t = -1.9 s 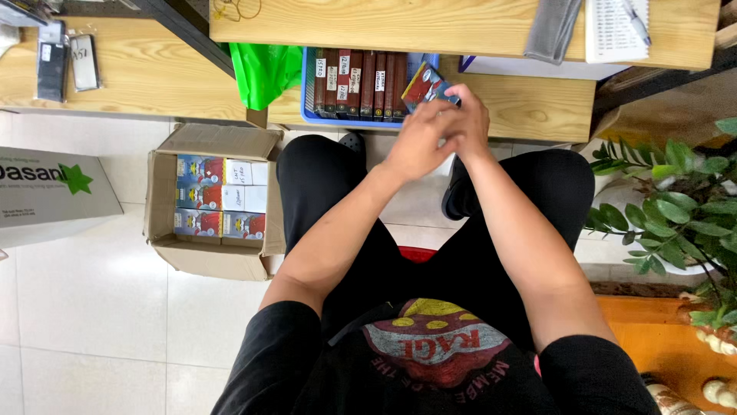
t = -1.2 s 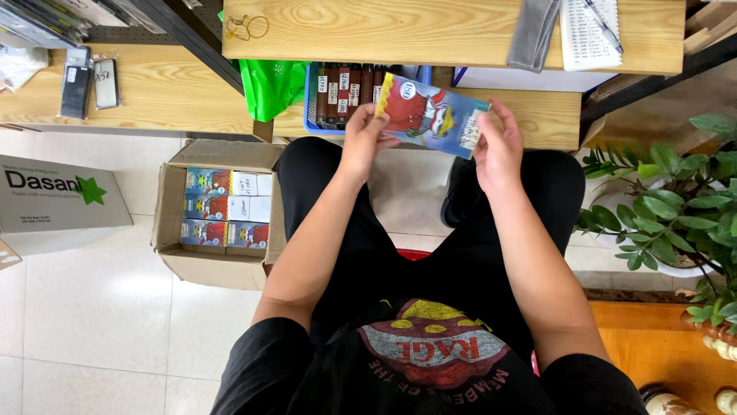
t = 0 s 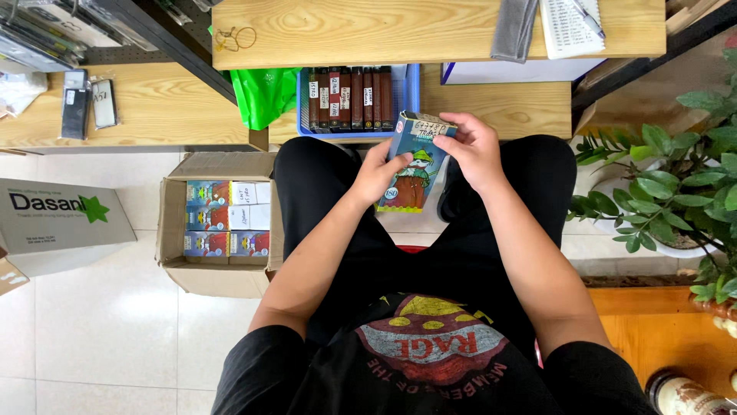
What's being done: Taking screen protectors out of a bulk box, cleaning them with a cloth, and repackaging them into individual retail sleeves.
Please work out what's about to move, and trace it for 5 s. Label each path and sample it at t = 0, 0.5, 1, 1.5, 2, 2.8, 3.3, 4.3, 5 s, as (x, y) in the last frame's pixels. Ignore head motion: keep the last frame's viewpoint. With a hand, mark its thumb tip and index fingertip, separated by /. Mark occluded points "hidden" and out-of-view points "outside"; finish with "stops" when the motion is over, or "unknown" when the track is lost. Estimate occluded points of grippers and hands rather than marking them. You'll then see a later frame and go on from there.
blue screen protector box with panda picture: (412, 161) (414, 131) (400, 148) (415, 166) (411, 145) (420, 148) (419, 146) (410, 143) (407, 144)
left hand: (415, 155)/(417, 152) (429, 164)/(383, 103) (424, 174)/(392, 105) (402, 154)/(412, 139) (416, 175)/(397, 116) (416, 182)/(402, 116) (417, 177)/(400, 114) (421, 173)/(402, 115) (422, 169)/(401, 118)
right hand: (432, 139)/(441, 114) (421, 143)/(439, 119) (442, 142)/(443, 120) (441, 138)/(445, 129) (430, 145)/(430, 134) (440, 138)/(436, 124) (441, 138)/(440, 130) (432, 144)/(428, 137) (425, 152)/(422, 142)

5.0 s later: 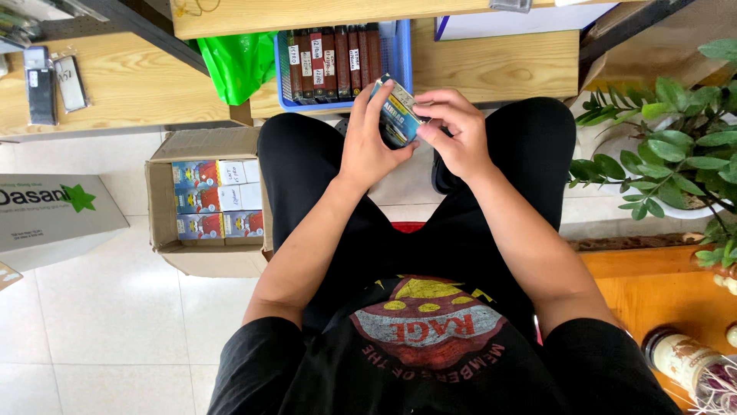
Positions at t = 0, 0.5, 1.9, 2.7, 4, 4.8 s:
blue screen protector box with panda picture: (398, 114) (400, 121) (358, 222) (373, 278) (371, 288) (344, 263)
folded gray cloth: (510, 5) outside (366, 223) (386, 299) (373, 354) (412, 302)
left hand: (415, 140)/(390, 84) (420, 153)/(392, 94) (389, 212)/(351, 189) (394, 254)/(359, 247) (335, 268)/(354, 203) (284, 242)/(311, 191)
right hand: (418, 124)/(414, 111) outside (413, 222)/(374, 213) (426, 287)/(389, 281) (351, 330)/(334, 305) (413, 270)/(404, 252)

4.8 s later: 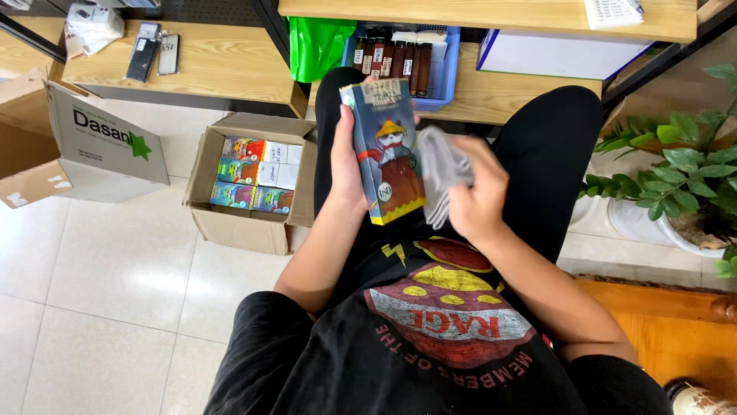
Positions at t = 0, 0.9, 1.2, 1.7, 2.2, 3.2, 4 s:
blue screen protector box with panda picture: (386, 150) (416, 200) (414, 202) (386, 143) (356, 133) (353, 131) (385, 151)
folded gray cloth: (442, 173) (425, 142) (425, 147) (398, 194) (442, 186) (420, 186) (378, 217)
left hand: (345, 107)/(374, 79) (398, 142)/(420, 135) (387, 133)/(418, 116) (333, 97)/(373, 69) (296, 99)/(328, 56) (286, 93)/(336, 63) (342, 105)/(376, 71)
right hand: (444, 161)/(440, 142) (431, 146)/(412, 127) (418, 155)/(401, 138) (403, 206)/(371, 194) (450, 179)/(445, 159) (418, 166)/(415, 157) (383, 211)/(372, 200)

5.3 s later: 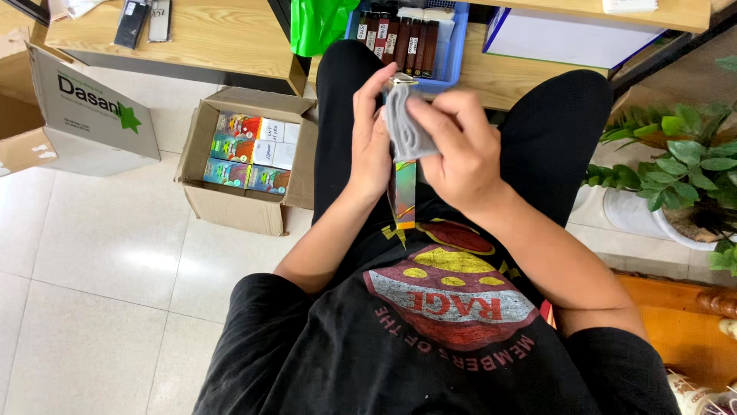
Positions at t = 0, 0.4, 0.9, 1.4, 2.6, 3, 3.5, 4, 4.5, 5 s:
blue screen protector box with panda picture: (404, 164) (403, 166) (368, 115) (378, 119) (334, 89) (308, 97) (376, 88) (401, 127) (350, 90) (398, 118)
folded gray cloth: (410, 122) (406, 120) (384, 187) (382, 154) (376, 161) (409, 159) (445, 147) (433, 92) (436, 161) (450, 106)
left hand: (385, 109)/(391, 70) (391, 112)/(387, 76) (341, 66)/(353, 48) (354, 72)/(362, 55) (290, 50)/(285, 34) (246, 69)/(218, 23) (311, 61)/(310, 25) (349, 83)/(346, 41) (290, 68)/(279, 33) (360, 95)/(342, 59)
right hand: (415, 124)/(413, 99) (429, 122)/(409, 99) (409, 183)/(383, 167) (415, 157)/(386, 132) (387, 147)/(374, 128) (408, 130)/(406, 121) (446, 118)/(447, 111) (437, 87)/(429, 57) (432, 149)/(429, 138) (438, 111)/(438, 101)

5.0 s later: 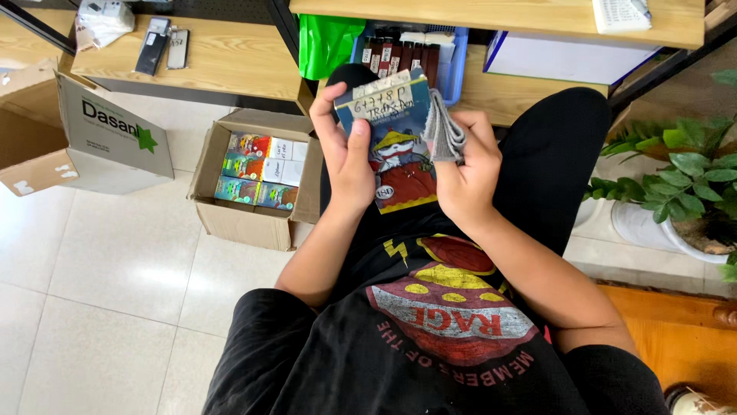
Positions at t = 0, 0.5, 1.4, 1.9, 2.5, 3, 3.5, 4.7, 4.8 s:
blue screen protector box with panda picture: (394, 143) (352, 115) (335, 115) (373, 132) (401, 102) (405, 158) (395, 140) (401, 161) (403, 167)
folded gray cloth: (443, 130) (429, 179) (419, 194) (436, 176) (449, 176) (498, 142) (378, 218) (431, 137) (434, 131)
left hand: (358, 122)/(341, 90) (301, 99)/(279, 74) (277, 96)/(280, 84) (328, 101)/(329, 80) (387, 136)/(353, 78) (366, 150)/(421, 129) (329, 115)/(417, 108) (375, 141)/(417, 130) (370, 139)/(418, 129)
right hand: (432, 135)/(432, 126) (427, 174)/(426, 166) (420, 189)/(414, 177) (412, 183)/(429, 160) (436, 166)/(456, 156) (504, 142)/(505, 109) (378, 211)/(357, 193) (410, 169)/(395, 145) (416, 155)/(398, 133)

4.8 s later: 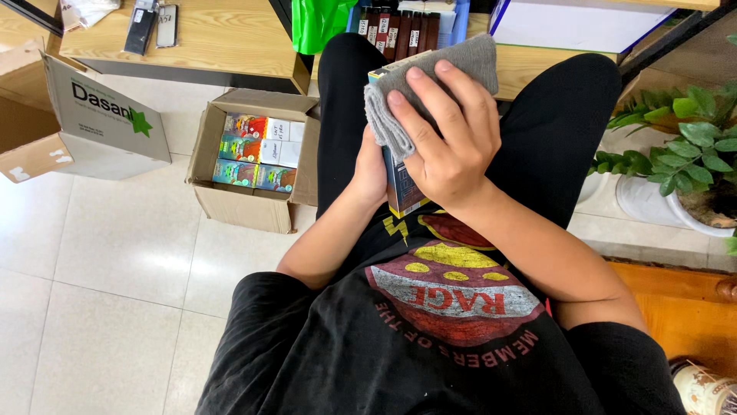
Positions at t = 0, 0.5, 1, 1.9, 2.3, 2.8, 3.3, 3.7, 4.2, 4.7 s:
blue screen protector box with panda picture: (401, 138) (377, 89) (338, 76) (365, 152) (332, 131) (355, 155) (316, 101) (372, 104) (371, 99) (336, 88)
folded gray cloth: (431, 92) (400, 140) (398, 170) (449, 105) (425, 140) (446, 121) (417, 153) (396, 152) (390, 192) (428, 176)
left hand: (365, 109)/(416, 98) (318, 75)/(407, 64) (268, 55)/(342, 26) (285, 148)/(285, 32) (312, 167)/(287, 43) (360, 227)/(312, 94) (286, 167)/(306, 65) (322, 106)/(384, 71) (315, 87)/(372, 67) (275, 82)/(334, 46)
right hand: (411, 120)/(391, 97) (380, 174)/(365, 153) (401, 173)/(394, 162) (457, 112)/(431, 101) (428, 130)/(405, 136) (441, 129)/(424, 113) (433, 141)/(422, 128) (403, 145)/(392, 129) (399, 191)/(378, 182) (433, 158)/(430, 143)

